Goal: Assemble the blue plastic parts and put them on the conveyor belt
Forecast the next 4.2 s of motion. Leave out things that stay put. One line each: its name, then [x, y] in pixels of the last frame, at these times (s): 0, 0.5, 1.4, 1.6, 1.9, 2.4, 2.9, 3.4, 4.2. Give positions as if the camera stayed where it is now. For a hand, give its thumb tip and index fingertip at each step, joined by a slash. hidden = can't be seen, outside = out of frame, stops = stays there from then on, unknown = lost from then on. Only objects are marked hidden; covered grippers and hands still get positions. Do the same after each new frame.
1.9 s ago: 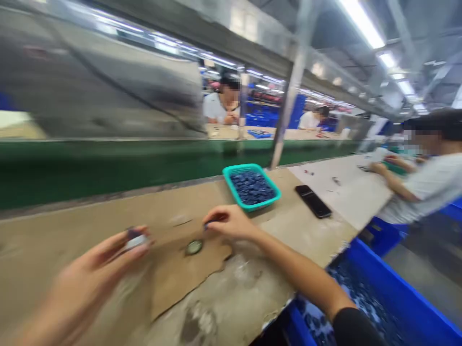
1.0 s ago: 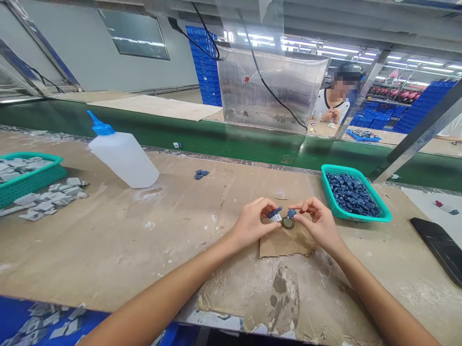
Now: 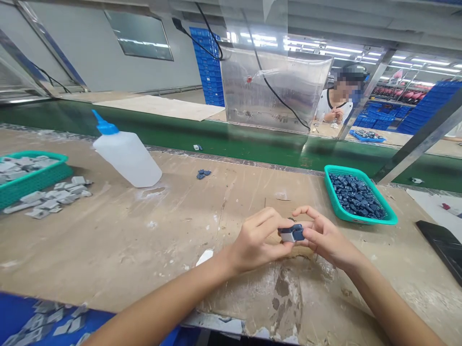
grey and blue plastic part: [287, 234] [295, 208] [261, 155] stops
small dark blue plastic cap: [297, 233] [299, 208] [265, 156] [265, 156] [265, 156] [265, 156] hidden hidden hidden
grey and blue plastic part: [197, 147] [197, 147] [234, 160] [238, 161] [243, 163] [261, 195] [262, 200] [261, 202] [272, 219]
small dark blue plastic cap: hidden hidden hidden hidden [362, 190] [308, 214] [302, 209] [293, 217] [287, 215]
left hand: [287, 236]/[294, 227] [284, 210]/[295, 202] [224, 155]/[230, 151] [223, 156]/[229, 152] [243, 166]/[246, 159] [262, 195]/[267, 193] [271, 209]/[270, 196] [274, 211]/[274, 197] [280, 231]/[280, 219]
right hand: [302, 229]/[297, 216] [326, 209]/[326, 191] unknown

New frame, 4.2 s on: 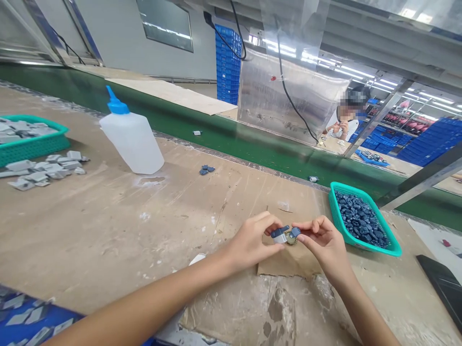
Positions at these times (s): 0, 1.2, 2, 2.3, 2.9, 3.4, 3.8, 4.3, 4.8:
grey and blue plastic part: [280, 235] [312, 211] [274, 162] stops
small dark blue plastic cap: [295, 232] [317, 213] [278, 163] stops
grey and blue plastic part: [197, 133] [197, 133] hidden hidden [278, 201] [277, 216] [280, 219] [287, 227] [290, 231]
small dark blue plastic cap: hidden hidden hidden [385, 216] [296, 234] [294, 235] [296, 226] stops
left hand: [283, 247]/[285, 233] [303, 214]/[309, 209] unknown
right hand: [300, 235]/[315, 236] [346, 222]/[346, 199] [371, 225]/[365, 221] [384, 220]/[382, 216] [298, 235]/[295, 235] [300, 238]/[290, 218] [298, 230]/[303, 208] [295, 229]/[307, 210] [294, 233]/[302, 216]

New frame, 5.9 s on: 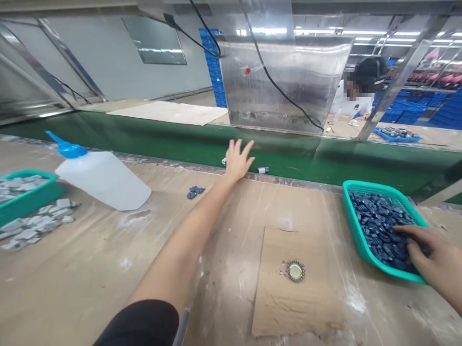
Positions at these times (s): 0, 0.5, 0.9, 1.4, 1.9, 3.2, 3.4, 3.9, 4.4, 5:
grey and blue plastic part: [224, 161] [239, 188] [268, 243] [253, 251] [260, 259] [284, 337] outside outside outside [261, 187]
small dark blue plastic cap: hidden hidden [333, 260] [302, 274] [292, 286] [301, 313] [304, 321] [306, 341] [314, 336] [265, 187]
left hand: [249, 163]/[250, 150] [238, 173]/[247, 165] [277, 243]/[279, 223] [267, 245]/[272, 231] [277, 258]/[277, 239] [298, 321]/[299, 301] [296, 330]/[304, 317] outside/[308, 345] [309, 333]/[308, 313] [262, 181]/[265, 174]
right hand: [405, 239]/[393, 230] [412, 236]/[412, 223] [339, 255]/[342, 248] [313, 262]/[308, 261] [306, 275]/[296, 278] [283, 324]/[303, 305] [284, 326]/[305, 327] [292, 338]/outside [305, 308]/[324, 321] [380, 233]/[384, 224]

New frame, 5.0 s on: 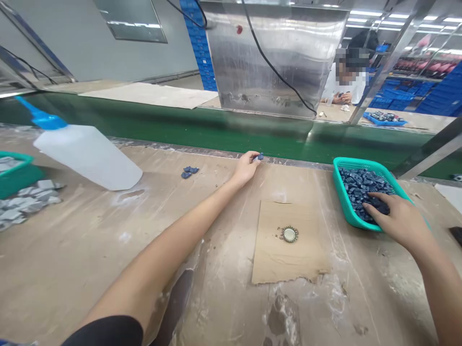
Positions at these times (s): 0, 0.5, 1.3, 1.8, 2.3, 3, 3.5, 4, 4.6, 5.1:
grey and blue plastic part: [257, 159] [280, 161] stops
small dark blue plastic cap: [261, 157] [286, 161] [286, 161] [286, 161] [286, 161] [286, 161] [286, 161] hidden hidden hidden
left hand: [258, 161]/[260, 154] [251, 153]/[251, 141] [243, 168]/[249, 159] [205, 268]/[232, 238] [194, 341]/[219, 304] outside/[216, 299] outside/[206, 293] [168, 342]/outside outside [190, 335]/outside
right hand: [365, 202]/[369, 195] [365, 202]/[368, 194] [371, 201]/[365, 197] [372, 200]/[368, 199] [391, 211]/[374, 200] [389, 212]/[380, 191] [388, 210]/[374, 199] [388, 210]/[376, 201] [391, 213]/[379, 203] [394, 213]/[382, 204]

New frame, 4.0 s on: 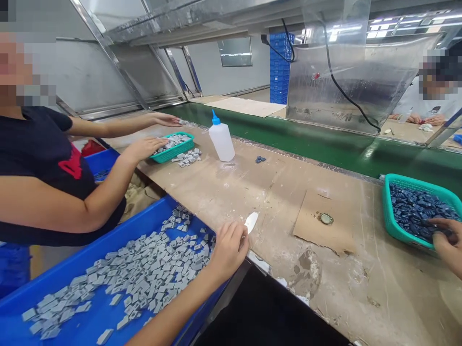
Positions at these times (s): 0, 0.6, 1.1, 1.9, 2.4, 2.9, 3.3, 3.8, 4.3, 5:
left hand: [245, 234]/[247, 237] [249, 235]/[246, 249] [256, 235]/[253, 246] [255, 243]/[256, 251] [286, 198]/[284, 207] [299, 174]/[305, 174] [297, 172]/[300, 173] stops
right hand: [436, 230]/[427, 223] [438, 231]/[429, 224] [441, 233]/[432, 225] [433, 228]/[429, 223] [443, 230]/[437, 222] [446, 224]/[441, 220] [447, 231]/[440, 225] [433, 227]/[432, 225] [431, 227]/[428, 225] [429, 226]/[424, 224]

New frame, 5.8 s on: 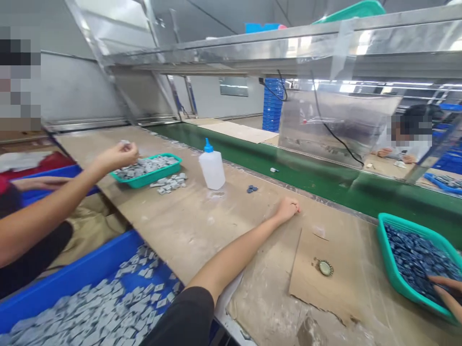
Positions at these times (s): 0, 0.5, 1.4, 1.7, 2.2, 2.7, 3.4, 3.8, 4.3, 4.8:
grey and blue plastic part: [274, 170] [274, 170] [301, 181] [323, 222] [298, 258] [309, 269] [307, 276] [308, 280] hidden [321, 274]
small dark blue plastic cap: hidden hidden [447, 276] [351, 259] [327, 265] [326, 267] [333, 257] [328, 259] [326, 259] [342, 284]
left hand: [293, 211]/[296, 215] [293, 207]/[298, 207] [296, 185]/[295, 179] [313, 221]/[310, 209] [314, 248]/[312, 233] [318, 260]/[316, 246] [320, 266]/[322, 253] [322, 270]/[323, 258] [324, 264]/[326, 254] [330, 281]/[343, 284]

